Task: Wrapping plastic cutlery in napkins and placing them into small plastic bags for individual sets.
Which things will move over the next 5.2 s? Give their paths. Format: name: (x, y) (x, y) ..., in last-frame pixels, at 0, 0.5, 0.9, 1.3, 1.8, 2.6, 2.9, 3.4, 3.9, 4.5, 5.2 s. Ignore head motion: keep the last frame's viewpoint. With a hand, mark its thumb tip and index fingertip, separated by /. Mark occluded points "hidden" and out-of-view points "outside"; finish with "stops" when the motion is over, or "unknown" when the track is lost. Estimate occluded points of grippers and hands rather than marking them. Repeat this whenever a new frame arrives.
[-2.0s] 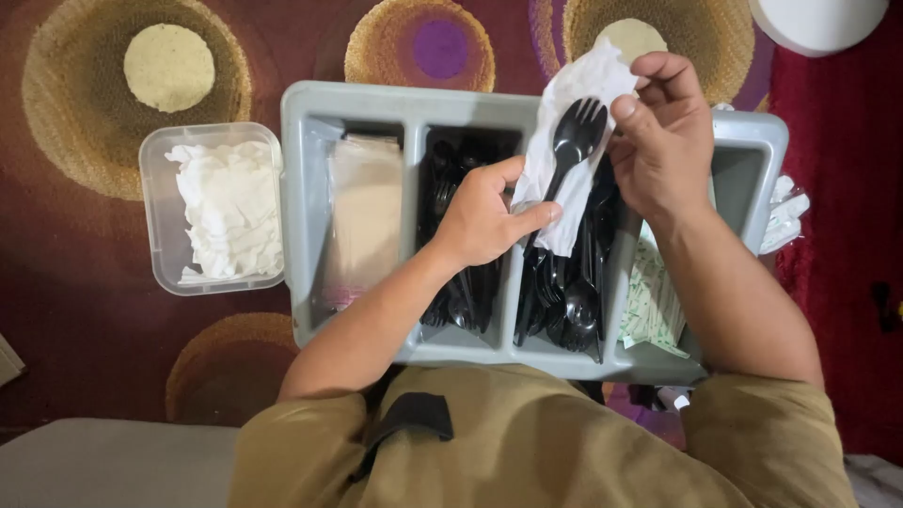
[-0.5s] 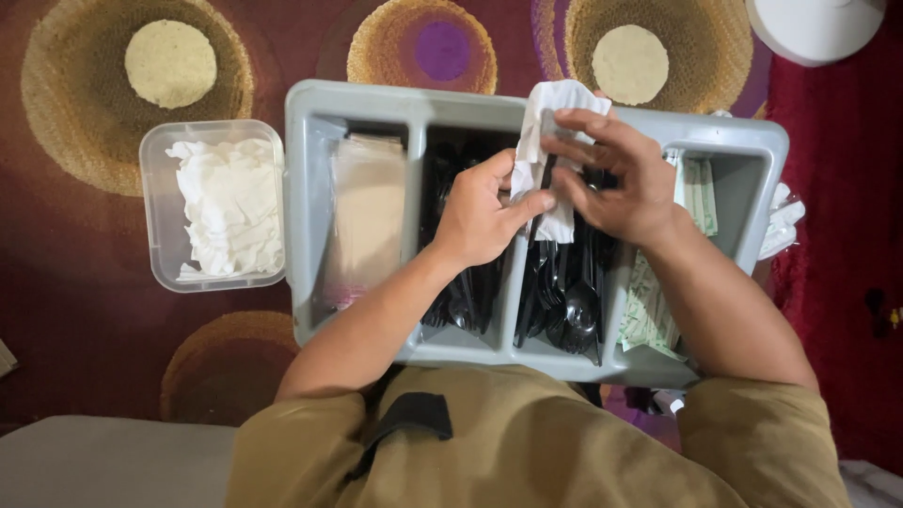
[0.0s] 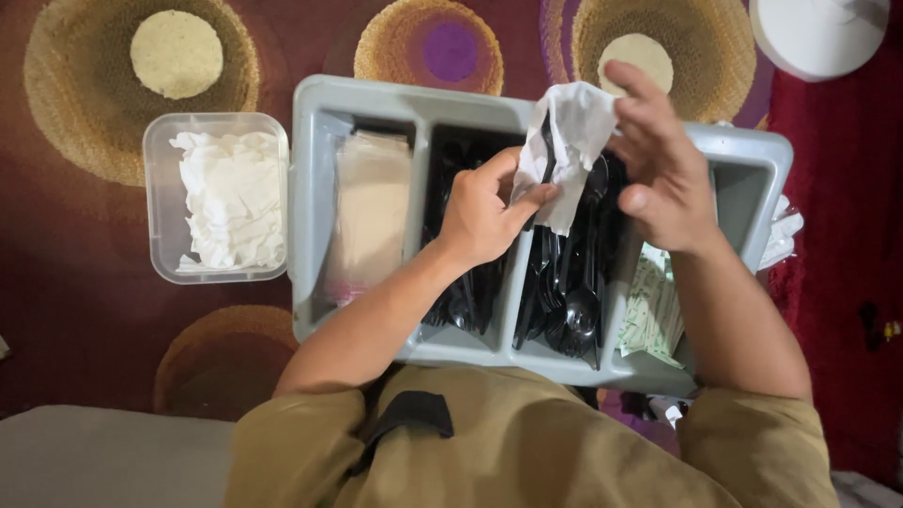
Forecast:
black plastic spork: (549, 161) (552, 175) (564, 174) (543, 189) (534, 197) (528, 189) (528, 189) (528, 190) (532, 194) (536, 202) (538, 217)
white paper napkin: (567, 145) (569, 141) (583, 134) (547, 154) (548, 166) (530, 169) (531, 174) (526, 173) (533, 176) (527, 180) (540, 204)
left hand: (550, 190)/(538, 166) (555, 193)/(540, 162) (544, 180)/(514, 147) (511, 146)/(504, 131) (521, 154)/(533, 156) (515, 152)/(516, 126) (518, 156)/(515, 112) (503, 138)/(501, 121) (511, 144)/(508, 131) (510, 146)/(509, 134) (526, 157)/(526, 144)
right hand: (619, 199)/(613, 98) (590, 195)/(554, 144) (560, 188)/(569, 143) (533, 198)/(536, 165) (528, 208)/(526, 182) (528, 199)/(578, 115) (523, 200)/(573, 112) (531, 198)/(592, 123) (549, 168)/(556, 159) (542, 183)/(553, 159) (533, 188)/(538, 185)

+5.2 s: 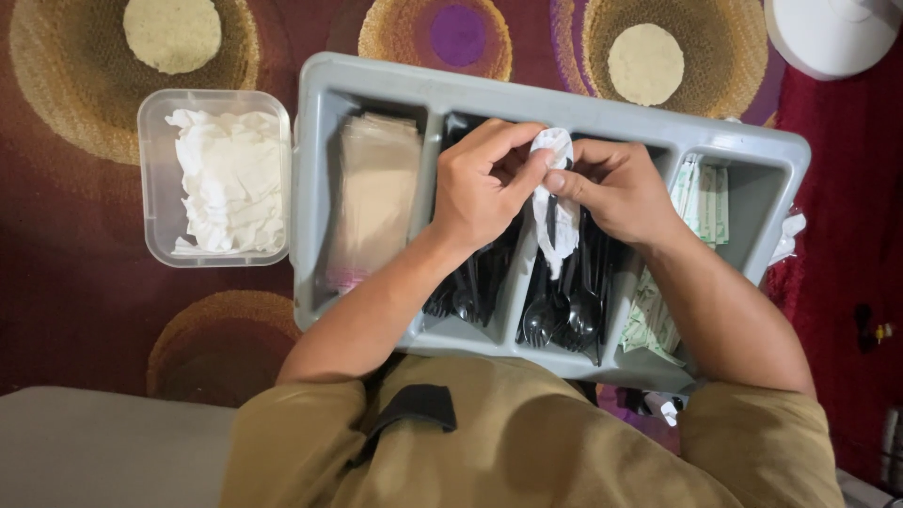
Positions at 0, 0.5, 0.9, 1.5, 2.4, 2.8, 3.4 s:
white paper napkin: (555, 195) (594, 141) (604, 137) (614, 133) (620, 126) (623, 124) (641, 91)
left hand: (545, 146)/(545, 132) (567, 175)/(562, 165) (570, 183)/(567, 163) (573, 183)/(567, 147) (550, 150)/(559, 153) (553, 163)/(569, 169) (558, 161)/(560, 145)
right hand: (547, 178)/(551, 176) (599, 120)/(601, 117) (617, 111)/(620, 105) (633, 108)/(632, 99) (643, 108)/(641, 100) (643, 107)/(640, 99) (645, 129)/(629, 96)

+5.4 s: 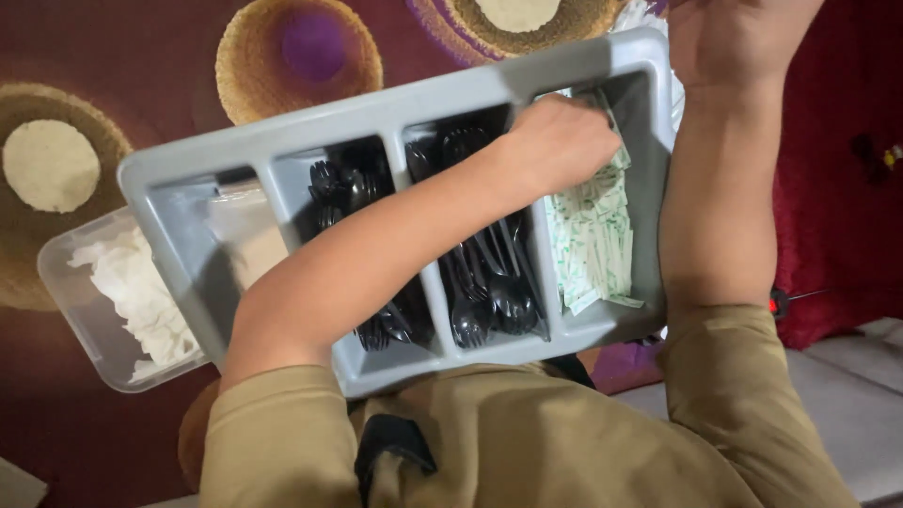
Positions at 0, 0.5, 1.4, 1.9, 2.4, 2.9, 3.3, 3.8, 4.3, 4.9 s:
black plastic spork: hidden hidden hidden (430, 103) (436, 97) (466, 58) (490, 28) (481, 51) (459, 104) (446, 102)
white paper napkin: hidden hidden (433, 71) (415, 95) (419, 89) (436, 71) (474, 20) (465, 42) (444, 99) (431, 96)
green and white wrapped toothpick: hidden hidden (417, 162) (425, 161) (427, 164) (445, 158) (477, 112) (468, 131) (450, 181) (451, 193)
small clear plastic bag: hidden hidden hidden hidden hidden hidden (281, 280) (263, 294) (220, 309) (346, 219)
left hand: (592, 141)/(581, 164) (574, 135)/(584, 151) (410, 167)/(402, 147) (412, 169)/(405, 149) (416, 168)/(407, 158) (375, 192)/(368, 211) (257, 239)/(260, 216) (260, 243)/(266, 245) (240, 197)/(195, 169) (349, 126)/(310, 108)
right hand: outside outside (449, 151)/(459, 140) (438, 172)/(440, 164) (444, 167)/(438, 162) (442, 177)/(436, 139) (469, 133)/(480, 100) (473, 156)/(478, 120) (462, 211)/(452, 178) (460, 216)/(429, 177)

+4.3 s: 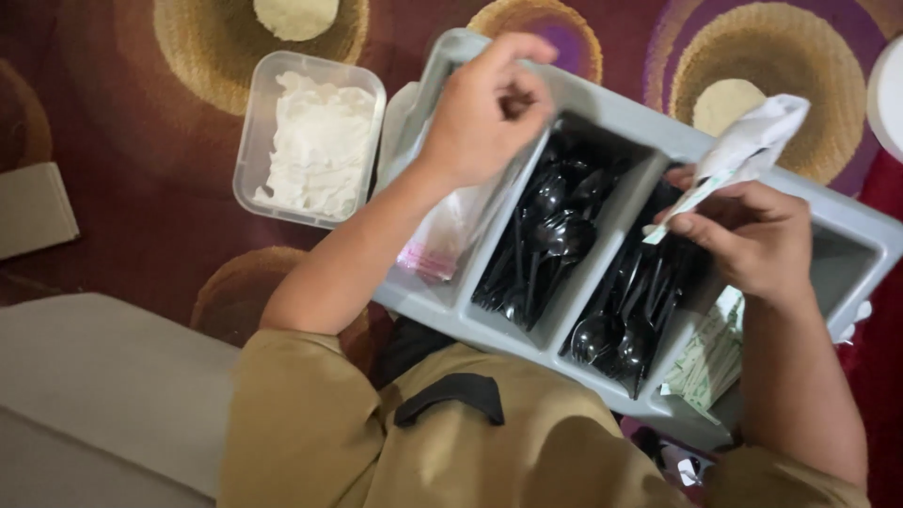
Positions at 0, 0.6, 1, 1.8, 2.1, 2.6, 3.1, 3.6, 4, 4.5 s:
black plastic spork: (755, 155) (760, 147) (761, 131) (665, 182) (640, 191) (646, 186) hidden hidden hidden hidden
white paper napkin: (745, 145) (751, 136) (750, 119) (651, 174) (627, 180) (636, 176) (642, 174) (644, 168) (646, 154) (628, 111)
green and white wrapped toothpick: (687, 206) (696, 214) (696, 193) (644, 239) (625, 241) (627, 235) (630, 236) (635, 226) (639, 210) (642, 173)
small clear plastic bag: (473, 176) (646, 175) (675, 152) (578, 94) (591, 92) (618, 91) (647, 93) (646, 131) (651, 125) (617, 100)
left hand: (549, 109)/(553, 68) (683, 115)/(705, 83) (672, 173)/(660, 131) (606, 103)/(595, 99) (611, 103)/(604, 97) (639, 128)/(629, 112) (639, 171)/(635, 147) (662, 194)/(648, 159) (659, 208)/(653, 165) (662, 169)/(639, 143)
right hand: (678, 234)/(691, 205) (687, 235)/(690, 192) (687, 209)/(700, 173) (643, 256)/(638, 229) (624, 256)/(625, 241) (625, 252)/(625, 221) (628, 251)/(632, 224) (628, 247)/(632, 219) (636, 238)/(691, 183) (636, 226)/(638, 210)

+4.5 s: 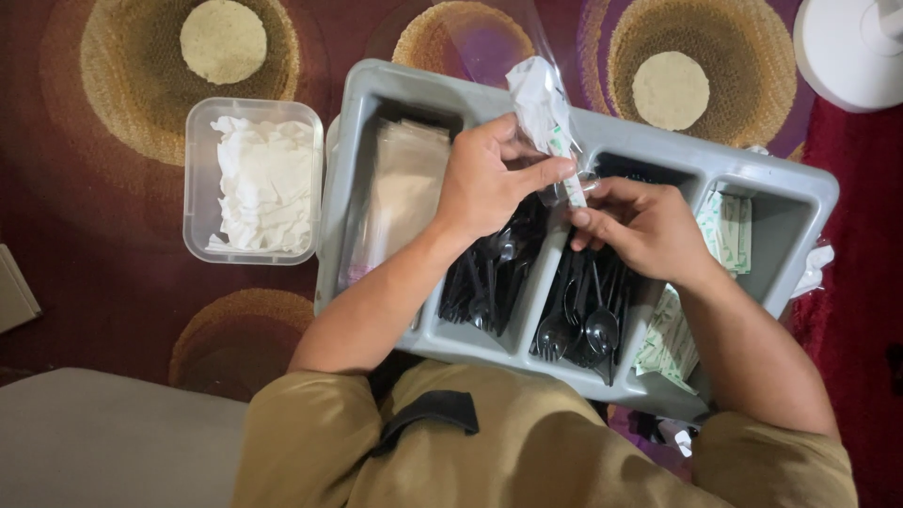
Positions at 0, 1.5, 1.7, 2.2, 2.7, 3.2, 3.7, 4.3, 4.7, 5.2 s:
white paper napkin: (542, 110) (521, 97) (521, 96) (532, 78) (572, 99) (634, 132) (664, 122) (663, 118) (679, 114) (661, 82)
green and white wrapped toothpick: (567, 168) (552, 158) (553, 157) (558, 152) (572, 179) (602, 195) (621, 180) (604, 175) (618, 172) (605, 148)
small clear plastic bag: (528, 102) (517, 101) (519, 100) (542, 111) (573, 142) (614, 166) (637, 156) (634, 147) (647, 145) (639, 111)
left hand: (579, 163)/(556, 141) (573, 154)/(552, 150) (576, 156)/(556, 153) (585, 179)/(574, 168) (591, 209)/(576, 191) (586, 238)/(583, 223) (596, 223)/(588, 196) (593, 213)/(585, 204) (594, 217)/(588, 224) (587, 196)/(585, 198)
right hand: (575, 219)/(575, 202) (571, 217)/(580, 187) (570, 212)/(576, 188) (575, 202)/(592, 175) (604, 223)/(611, 159) (634, 181)/(640, 119) (627, 170)/(720, 76) (638, 158)/(730, 79) (654, 148)/(762, 73) (618, 193)/(625, 130)

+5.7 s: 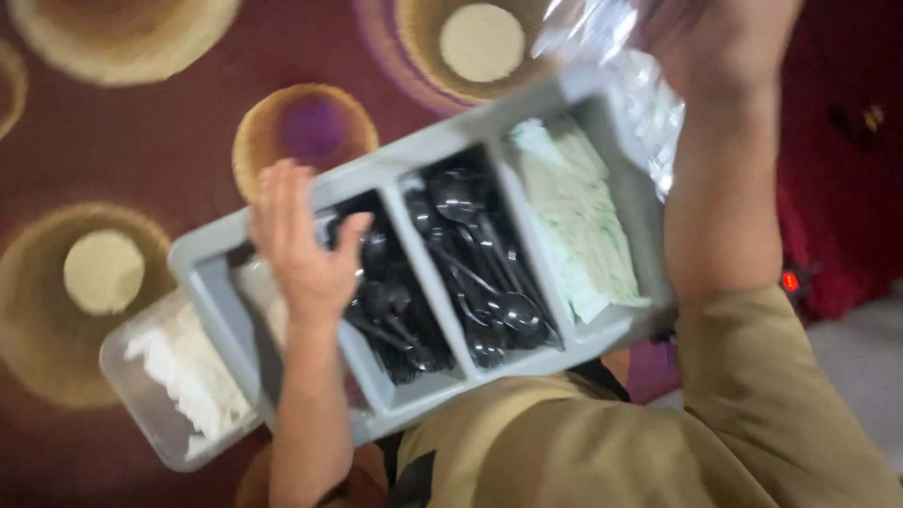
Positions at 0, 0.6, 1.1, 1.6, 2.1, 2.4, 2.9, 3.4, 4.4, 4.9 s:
white paper napkin: (544, 94) (676, 84) hidden hidden hidden hidden hidden hidden hidden hidden
small clear plastic bag: (600, 25) (669, 108) hidden hidden hidden hidden hidden hidden hidden hidden
white paper napkin: hidden hidden hidden hidden (149, 378) (148, 381) (130, 414) (280, 192) (409, 253) (329, 213)
left hand: (363, 216)/(309, 175) (346, 205)/(291, 174) (349, 215)/(294, 175) (263, 332)/(249, 318) (208, 379)/(192, 387) (171, 397)/(179, 398) (91, 429)/(93, 420) (343, 241)/(352, 238) (357, 231)/(312, 202) (214, 232)/(227, 216)
right hand: (630, 1)/(653, 42) (646, 112)/(658, 100) (667, 37)/(677, 16) (380, 141)/(380, 115) (381, 115)/(380, 107) (382, 119)/(384, 112) (384, 129)/(374, 112) (393, 182)/(329, 102) (366, 219)/(364, 209) (384, 187)/(371, 175)

